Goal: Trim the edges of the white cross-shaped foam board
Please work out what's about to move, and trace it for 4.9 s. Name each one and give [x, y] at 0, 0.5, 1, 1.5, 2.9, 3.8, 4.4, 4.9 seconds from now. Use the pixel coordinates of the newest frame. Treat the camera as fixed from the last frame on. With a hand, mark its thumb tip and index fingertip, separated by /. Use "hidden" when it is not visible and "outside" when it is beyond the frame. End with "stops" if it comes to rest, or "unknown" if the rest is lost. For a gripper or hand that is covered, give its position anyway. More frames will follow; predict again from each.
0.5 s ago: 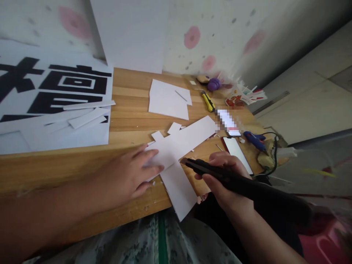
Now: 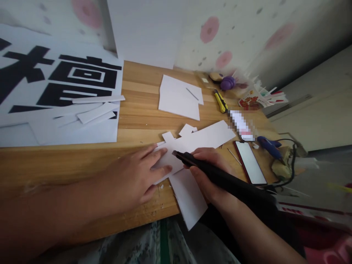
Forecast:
black utility knife: [225, 182] [219, 180] [214, 193] [217, 193] [224, 216] [227, 232] [220, 230] [247, 201]
left hand: [158, 184]/[171, 169] [159, 184]/[171, 168] [158, 182]/[169, 169] [157, 180]/[170, 169] [156, 178]/[170, 170] [149, 176]/[169, 170] [151, 177]/[170, 172] [154, 178]/[169, 169]
right hand: [191, 169]/[194, 159] [189, 168]/[189, 159] [186, 175]/[186, 165] [188, 176]/[186, 165] [192, 190]/[193, 181] [199, 201]/[199, 193] [199, 204]/[198, 199] [220, 193]/[217, 186]

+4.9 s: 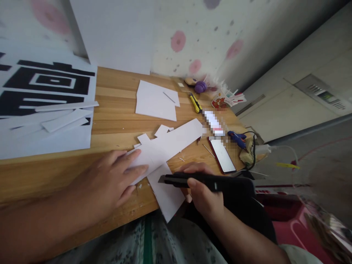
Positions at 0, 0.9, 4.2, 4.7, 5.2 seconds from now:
white cross-shaped foam board: [161, 149] [161, 149] hidden hidden [156, 130]
black utility knife: [208, 183] [182, 170] [182, 192] [178, 188] [183, 172]
left hand: [132, 178]/[147, 168] [131, 188]/[145, 170] unknown
right hand: [188, 180]/[186, 175] [157, 163]/[155, 156] [174, 199]/[166, 190] [171, 169]/[167, 164] [167, 176]/[163, 162]

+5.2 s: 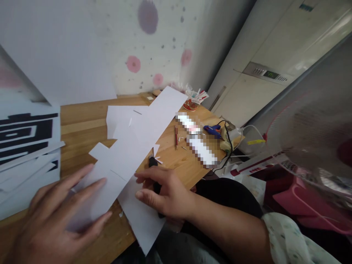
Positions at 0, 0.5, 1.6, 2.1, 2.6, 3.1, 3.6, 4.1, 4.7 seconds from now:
white cross-shaped foam board: [128, 150] [154, 137] [110, 164] [113, 162] [118, 164] [120, 160] stops
black utility knife: [156, 183] [156, 183] [156, 183] [157, 186] [171, 183] [183, 181] [189, 170] [194, 191] [175, 206]
small notched white foam offcut: hidden [137, 202] [146, 221] [141, 221] [146, 214] [146, 209] stops
left hand: [106, 206]/[108, 179] [127, 180]/[128, 173] unknown
right hand: [138, 194]/[135, 180] [145, 178]/[141, 171] [132, 197]/[132, 195] [151, 193]/[145, 177] [163, 181]/[151, 174] [180, 165]/[167, 163] [177, 181]/[175, 156] [168, 190]/[169, 175] [157, 205]/[151, 195]

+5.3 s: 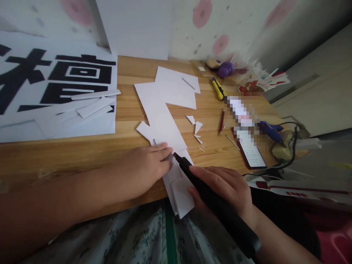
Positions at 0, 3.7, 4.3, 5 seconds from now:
white cross-shaped foam board: [162, 125] [141, 98] [158, 104] [161, 103]
black utility knife: [215, 203] [213, 154] stops
small notched white foam offcut: [181, 187] [184, 177] [224, 191] [221, 202]
left hand: [162, 165]/[170, 163] [163, 144]/[156, 121] [175, 148]/[167, 134] [171, 139]/[170, 130]
right hand: [192, 187]/[189, 172] [171, 217]/[182, 144] [237, 237]/[184, 158] [247, 226]/[180, 161]

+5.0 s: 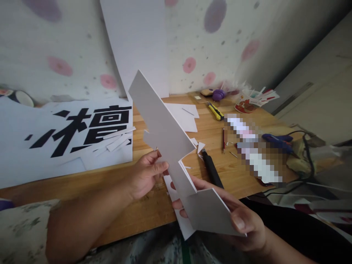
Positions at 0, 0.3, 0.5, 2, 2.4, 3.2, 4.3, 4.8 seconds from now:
white cross-shaped foam board: [165, 134] [160, 134] [160, 133] [159, 134] [159, 133] [171, 141] [174, 148] [176, 150]
black utility knife: [212, 170] [212, 170] [212, 170] [212, 170] [208, 175] [213, 180] [191, 185] [198, 185]
small notched white foam offcut: [208, 208] [203, 199] [200, 195] [204, 148] [206, 151] stops
left hand: [173, 163]/[173, 155] [170, 157]/[169, 156] [171, 157]/[170, 156] [171, 159]/[168, 155] [170, 156]/[165, 151] [175, 164]/[172, 162] [173, 176]/[175, 171] [172, 175]/[173, 173]
right hand: [235, 230]/[182, 180] [221, 231]/[183, 175] [210, 230]/[186, 173] [198, 164]/[200, 153] [206, 181]/[202, 159] [200, 188]/[193, 178] [187, 198]/[181, 180] [201, 196]/[186, 181]

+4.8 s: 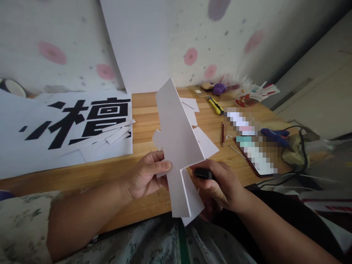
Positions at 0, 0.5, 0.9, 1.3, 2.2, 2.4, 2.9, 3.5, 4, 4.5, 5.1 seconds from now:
white cross-shaped foam board: [179, 141] [180, 142] [180, 142] [180, 142] [178, 139] [178, 139] [168, 130] [190, 128] [200, 122] [196, 129] [179, 134]
black utility knife: [202, 173] [196, 171] [195, 174] [195, 174] [195, 172] [193, 172] [213, 177] [218, 168] [216, 169] [216, 171] [202, 202]
left hand: [174, 164]/[175, 164] [174, 167]/[177, 164] [175, 168]/[178, 166] [173, 169]/[178, 165] [172, 167]/[175, 165] [173, 167]/[178, 163] [173, 155]/[174, 153] [175, 159]/[174, 156] [174, 156]/[180, 161] [177, 159]/[177, 159] [155, 150]/[156, 155]
right hand: [203, 184]/[188, 172] [198, 181]/[186, 174] [194, 182]/[193, 181] [193, 182]/[193, 182] [195, 181]/[186, 175] [192, 180]/[187, 176] [207, 182]/[197, 177] [199, 158]/[205, 159] [202, 155]/[208, 155] [202, 160]/[203, 162] [190, 226]/[187, 199]

